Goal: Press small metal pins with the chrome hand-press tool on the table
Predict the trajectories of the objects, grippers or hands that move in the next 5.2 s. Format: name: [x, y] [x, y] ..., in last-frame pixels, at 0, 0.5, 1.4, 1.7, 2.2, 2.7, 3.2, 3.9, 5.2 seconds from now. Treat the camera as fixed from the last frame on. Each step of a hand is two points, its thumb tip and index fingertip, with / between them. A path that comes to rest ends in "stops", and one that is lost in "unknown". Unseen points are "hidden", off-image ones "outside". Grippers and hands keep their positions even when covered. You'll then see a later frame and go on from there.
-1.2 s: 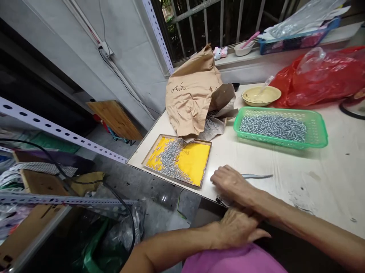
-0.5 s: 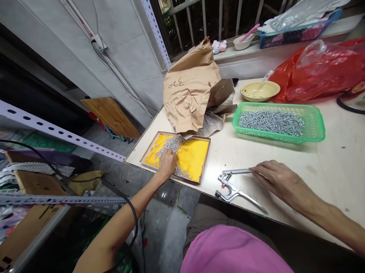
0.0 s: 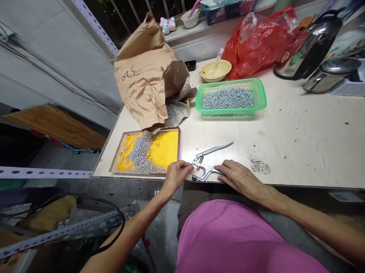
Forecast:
chrome hand-press pliers: [206, 165] [209, 162] [209, 164] [209, 163] [208, 163] [208, 162] [213, 163] [222, 164] [205, 162]
left hand: [193, 167]/[193, 168] [199, 169]/[196, 173] [200, 172]/[194, 177] [201, 172]/[195, 177] [201, 173]/[195, 176] [200, 172]/[193, 177] [210, 172]/[211, 164] [219, 170]/[218, 162] [232, 193]/[230, 179]
right hand: [221, 175]/[215, 170] [223, 173]/[217, 172] [224, 173]/[219, 173] [224, 173]/[218, 173] [222, 172]/[219, 144] [223, 172]/[220, 149] [224, 171]/[223, 160] [227, 168]/[228, 167] [198, 172]/[200, 173]

